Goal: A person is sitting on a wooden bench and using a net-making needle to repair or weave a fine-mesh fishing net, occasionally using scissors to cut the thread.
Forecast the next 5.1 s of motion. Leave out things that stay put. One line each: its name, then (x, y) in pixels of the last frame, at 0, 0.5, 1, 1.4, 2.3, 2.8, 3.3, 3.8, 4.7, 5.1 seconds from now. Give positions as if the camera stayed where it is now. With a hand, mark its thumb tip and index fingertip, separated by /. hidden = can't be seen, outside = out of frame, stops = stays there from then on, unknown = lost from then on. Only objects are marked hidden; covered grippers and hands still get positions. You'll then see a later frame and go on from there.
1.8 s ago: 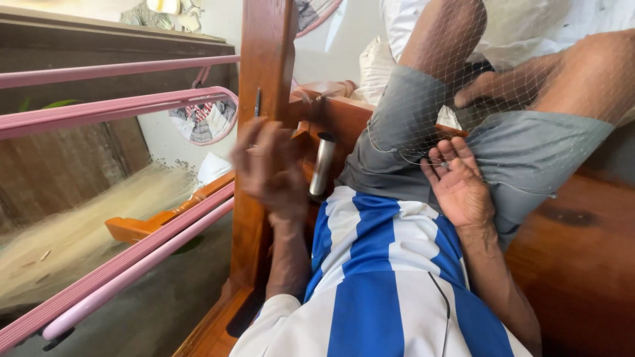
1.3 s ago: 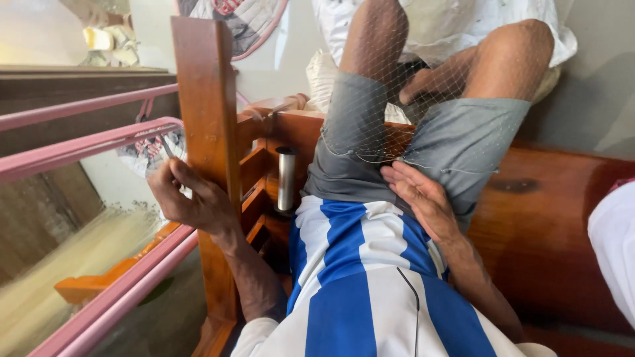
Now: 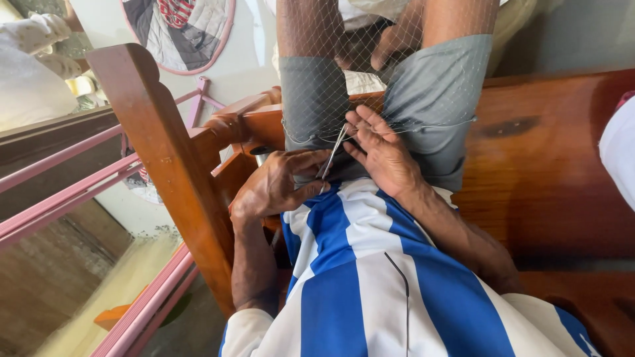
small metal scissors: (331, 159) (339, 135) (342, 131) (337, 133) (349, 154) (350, 146) (350, 142) (352, 144) (146, 141) (157, 127)
fine-mesh fishing net: (375, 79) (372, 79) (372, 80) (372, 79) (368, 80) (368, 80) (368, 80) (366, 81) (354, 78) (358, 82)
left hand: (327, 188)/(335, 157) (331, 163)/(330, 155) (331, 155)/(325, 153) (328, 152)/(323, 154) (345, 170)/(355, 141) (350, 170)/(354, 137) (350, 165)/(354, 136) (353, 167)/(355, 137) (156, 173)/(144, 156) (161, 163)/(166, 165)
right hand: (361, 132)/(358, 111) (359, 116)/(351, 107) (363, 116)/(354, 107) (363, 115)/(355, 108) (348, 116)/(345, 112) (346, 112)/(343, 118) (346, 112)/(341, 118) (342, 115)/(338, 124) (356, 120)/(353, 110) (356, 133)/(353, 124)

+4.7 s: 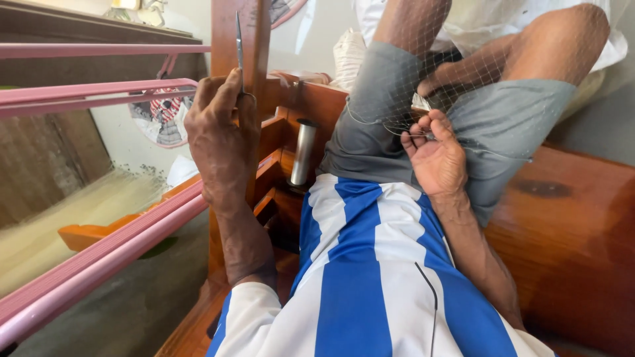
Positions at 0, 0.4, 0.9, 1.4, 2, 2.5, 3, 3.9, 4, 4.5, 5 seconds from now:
small metal scissors: (240, 60) (244, 54) (241, 79) stops
fine-mesh fishing net: (446, 84) (450, 89) (454, 90) (450, 86) (470, 75) (472, 81) (499, 73) (499, 73) (499, 73) (499, 73) (484, 75)
left hand: (242, 94)/(239, 72) (238, 89)/(240, 93) (315, 147)/(319, 146) (275, 189)/(276, 188) (306, 193)/(302, 194) (329, 190)/(327, 192) (478, 159)/(481, 153) (445, 148)/(457, 146) (454, 168)/(457, 165) (443, 158)/(442, 157) (417, 124)/(415, 126)
right hand: (433, 123)/(434, 114) (428, 136)/(428, 126) (440, 134)/(436, 124) (437, 131)/(432, 120) (441, 124)/(433, 113) (449, 125)/(438, 111) (457, 172)/(453, 147) (441, 172)/(445, 165) (441, 176)/(447, 168) (471, 168)/(479, 162) (491, 145)/(499, 140)

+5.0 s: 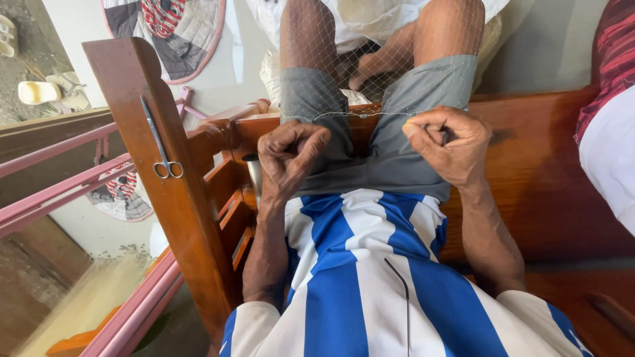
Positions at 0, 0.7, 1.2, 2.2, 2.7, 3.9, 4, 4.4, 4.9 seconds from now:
wooden netting needle: hidden (243, 118) (250, 120) (259, 114) (262, 112) (347, 107) (350, 106) (383, 109) (444, 217)
fine-mesh fishing net: (372, 67) (366, 67) (360, 69) (352, 73) (373, 65) (380, 64) (380, 64) (379, 62) (369, 64)
left hand: (331, 133)/(329, 135) (289, 122)/(290, 129) (284, 129)/(278, 126) (314, 150)/(323, 115) (315, 112)/(321, 103) (338, 107)/(348, 102) (337, 106)/(350, 93) (374, 112)/(378, 87) (427, 204)/(437, 205)
right hand: (406, 125)/(410, 119) (427, 98)/(434, 96) (420, 104)/(425, 107) (371, 144)/(374, 143) (361, 133)/(361, 134) (360, 133)/(361, 132) (359, 135)/(360, 133) (356, 132)/(359, 132) (355, 131)/(358, 130)

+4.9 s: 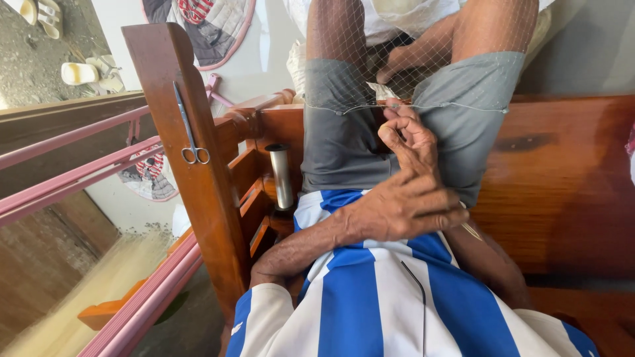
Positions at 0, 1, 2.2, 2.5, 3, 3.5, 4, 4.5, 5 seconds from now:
wooden netting needle: (469, 229) (380, 131) (363, 150) (374, 118) (356, 161) (377, 127) (491, 56) (498, 156) (435, 202)
fine-mesh fishing net: (402, 61) (400, 62) (404, 60) (404, 62) (404, 61) (404, 61) (374, 50) (399, 54) (393, 59)
left hand: (452, 213)/(463, 215) (380, 142)/(380, 130) (368, 143)/(368, 130) (378, 131)/(365, 92) (362, 180)/(366, 174) (388, 135)/(367, 149) (471, 54)/(461, 72) (491, 154)/(466, 157) (445, 202)/(441, 205)
right hand: (380, 130)/(384, 129) (389, 145)/(385, 144) (390, 130)/(386, 128) (389, 131)/(387, 131) (377, 123)/(380, 121) (386, 106)/(383, 108) (391, 84)/(411, 100) (379, 85)/(384, 81) (374, 102)/(385, 88)

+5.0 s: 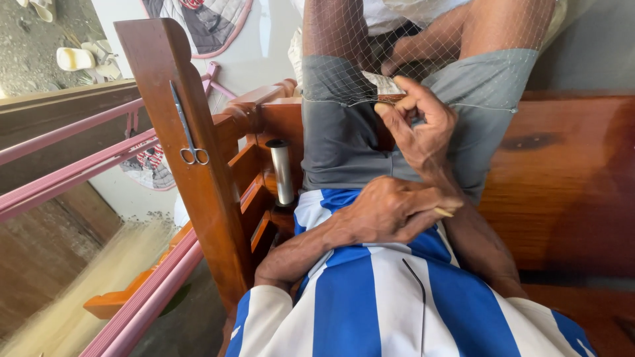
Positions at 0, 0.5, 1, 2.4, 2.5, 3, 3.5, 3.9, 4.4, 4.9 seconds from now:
wooden netting needle: (442, 211) (412, 151) (388, 100) (401, 163) (397, 180) (367, 173) (388, 198) (410, 194) (394, 197) (401, 129)
left hand: (453, 212)/(448, 213) (363, 144)/(360, 145) (369, 79)/(384, 85) (399, 157)/(413, 160) (385, 190)/(402, 179) (373, 178)/(374, 178) (401, 198)/(414, 193) (420, 194)/(432, 188) (420, 189)/(427, 185) (383, 147)/(393, 129)
right hand: (381, 101)/(393, 86) (395, 105)/(387, 104) (395, 115)/(388, 117) (396, 114)/(387, 109) (406, 109)/(400, 105) (393, 109)/(390, 107) (388, 124)/(390, 116) (380, 118)/(388, 111) (377, 114)/(384, 111) (391, 113)/(389, 113)

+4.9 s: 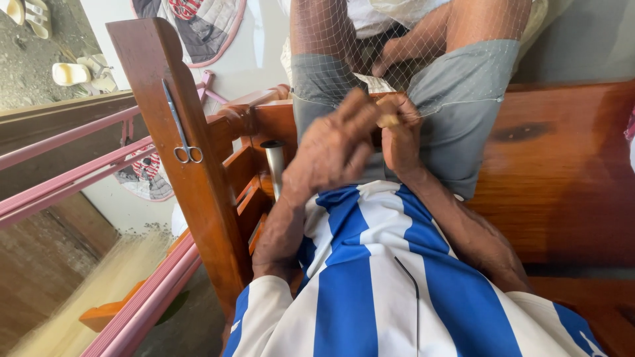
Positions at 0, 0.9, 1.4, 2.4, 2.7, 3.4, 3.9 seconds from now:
wooden netting needle: (388, 119) (343, 66) (398, 149) (425, 213) (486, 260) (474, 239) (388, 125)
fine-mesh fishing net: (391, 60) (394, 60) (398, 61) (391, 74) (387, 75) (386, 73) (402, 72)
left hand: (371, 137)/(380, 119) (361, 80)/(367, 78) (393, 141)/(400, 144) (414, 219)/(415, 213) (446, 227)/(442, 229) (442, 225)/(437, 234) (366, 109)/(388, 104)
right hand: (379, 107)/(377, 107) (388, 104)/(385, 112) (395, 124)/(390, 120) (413, 139)/(403, 131) (406, 146)/(404, 133) (414, 136)/(407, 128) (405, 138)/(401, 138)

